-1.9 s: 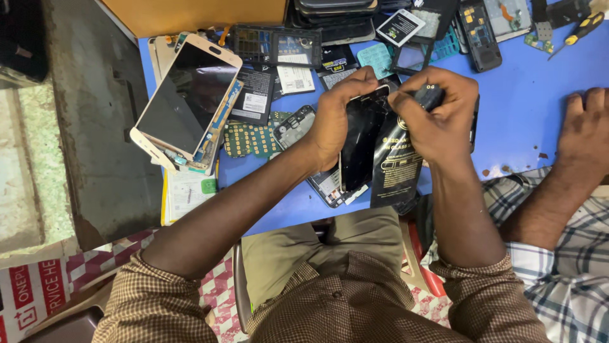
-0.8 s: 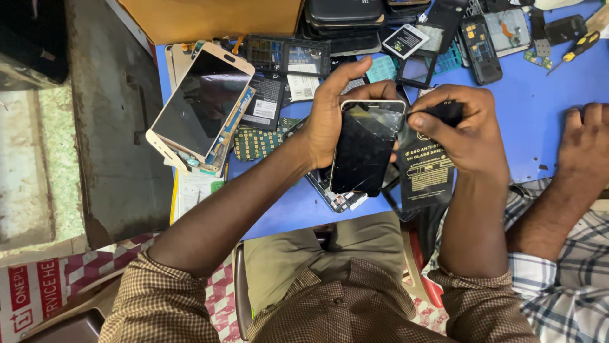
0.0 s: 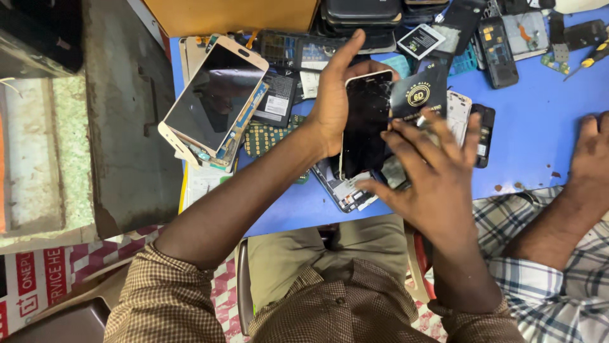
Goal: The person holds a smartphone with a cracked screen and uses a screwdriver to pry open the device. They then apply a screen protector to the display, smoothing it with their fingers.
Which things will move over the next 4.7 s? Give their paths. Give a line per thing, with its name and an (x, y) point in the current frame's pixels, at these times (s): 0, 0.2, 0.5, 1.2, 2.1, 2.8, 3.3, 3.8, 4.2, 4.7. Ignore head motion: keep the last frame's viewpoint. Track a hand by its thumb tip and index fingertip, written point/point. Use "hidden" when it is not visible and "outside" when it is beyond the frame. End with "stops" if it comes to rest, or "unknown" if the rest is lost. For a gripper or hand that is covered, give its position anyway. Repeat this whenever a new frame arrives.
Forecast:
smartphone with cracked screen: (365, 124) (364, 125) (366, 127) (404, 114) (410, 111) (413, 167) (416, 179) (422, 181) (384, 111) (368, 87)
black screen protector card with gold print: (417, 114) (416, 113) (416, 115) (472, 89) (523, 95) (480, 170) (469, 188) (459, 175) (449, 150) (438, 125)
left hand: (356, 34)/(392, 80) (344, 32)/(384, 80) (344, 35)/(385, 80) (420, 98)/(414, 46) (402, 128)/(439, 40) (391, 182)/(455, 119) (391, 197)/(462, 116) (391, 197)/(462, 111) (379, 117)/(395, 80) (368, 79)/(373, 55)
right hand: (355, 187)/(383, 138) (347, 186)/(364, 139) (356, 184)/(369, 155) (431, 144)/(440, 135) (437, 188)/(463, 155) (466, 149)/(468, 137) (458, 144)/(461, 140) (453, 139)/(454, 133) (455, 89)/(453, 87) (433, 54)/(428, 53)

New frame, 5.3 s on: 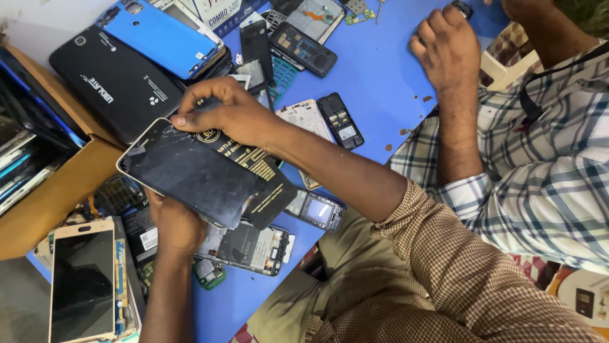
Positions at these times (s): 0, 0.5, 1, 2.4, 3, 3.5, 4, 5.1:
smartphone with cracked screen: (187, 171) (216, 155) (215, 162) (198, 176) (209, 166) (205, 167) (205, 167) (212, 175)
black screen protector card with gold print: (247, 164) (245, 160) (238, 160) (227, 161) (226, 151) (222, 151) (220, 154) (235, 155)
left hand: (186, 175)/(174, 153) (194, 167)/(188, 147) (200, 168)/(198, 152) (195, 176)/(194, 156) (198, 170)/(191, 155) (194, 171)/(185, 153) (198, 169)/(194, 150) (206, 175)/(198, 154)
right hand: (179, 125)/(184, 127) (187, 113)/(190, 114) (185, 118)/(185, 119) (194, 137)/(190, 130) (182, 127)/(185, 127) (174, 130)/(182, 127) (172, 129)/(181, 130) (186, 127)/(194, 125)

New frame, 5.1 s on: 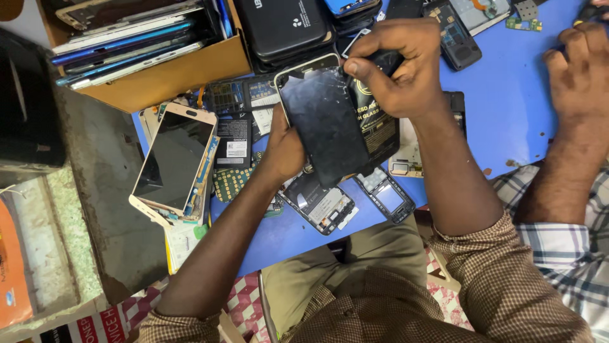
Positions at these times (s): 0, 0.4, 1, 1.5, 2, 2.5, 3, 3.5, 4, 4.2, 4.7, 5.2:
smartphone with cracked screen: (322, 119) (319, 115) (322, 103) (292, 98) (310, 111) (295, 97) (291, 90) (307, 107) (297, 97) (300, 98) (314, 111) (302, 102)
black screen protector card with gold print: (374, 110) (369, 109) (366, 87) (328, 97) (338, 122) (315, 122) (280, 78) (310, 123) (278, 93) (290, 89) (318, 110) (298, 104)
left hand: (317, 116)/(320, 93) (317, 107)/(320, 86) (310, 97)/(312, 83) (265, 99)/(278, 80) (269, 91)/(295, 85) (252, 81)/(286, 69) (236, 86)/(270, 65) (248, 84)/(311, 80) (240, 98)/(255, 32) (238, 99)/(253, 34) (263, 96)/(299, 46) (242, 88)/(274, 39)
right hand: (348, 60)/(356, 63) (346, 55)/(352, 60) (338, 42)/(343, 46) (322, 59)/(319, 45) (344, 96)/(335, 78) (334, 76)/(328, 66) (328, 59)/(325, 54) (344, 107)/(332, 80) (322, 66)/(314, 56) (328, 53)/(319, 51) (351, 109)/(341, 90) (332, 84)/(326, 79)

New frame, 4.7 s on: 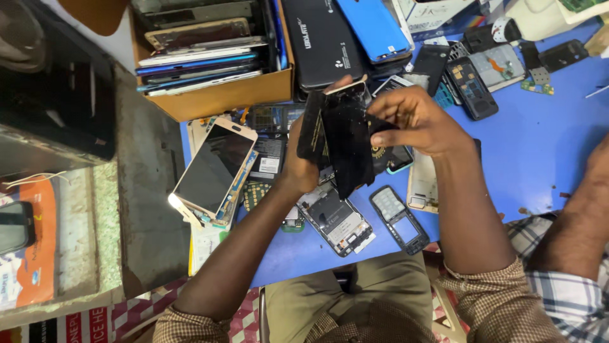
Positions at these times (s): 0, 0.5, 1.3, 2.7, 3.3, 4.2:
smartphone with cracked screen: (346, 138) (337, 129) (312, 120) (345, 177) (353, 172) (339, 171)
black screen protector card with gold print: (347, 138) (329, 130) (325, 137) (354, 160) (347, 139) (338, 141)
left hand: (306, 120)/(339, 81) (289, 111)/(320, 73) (266, 102)/(306, 61) (343, 136)/(359, 139) (342, 124)/(376, 140) (338, 126)/(364, 147)
right hand: (377, 141)/(370, 123) (363, 117)/(357, 112) (355, 115)/(351, 112) (372, 129)/(369, 122) (386, 107)/(387, 99) (382, 126)/(384, 116)

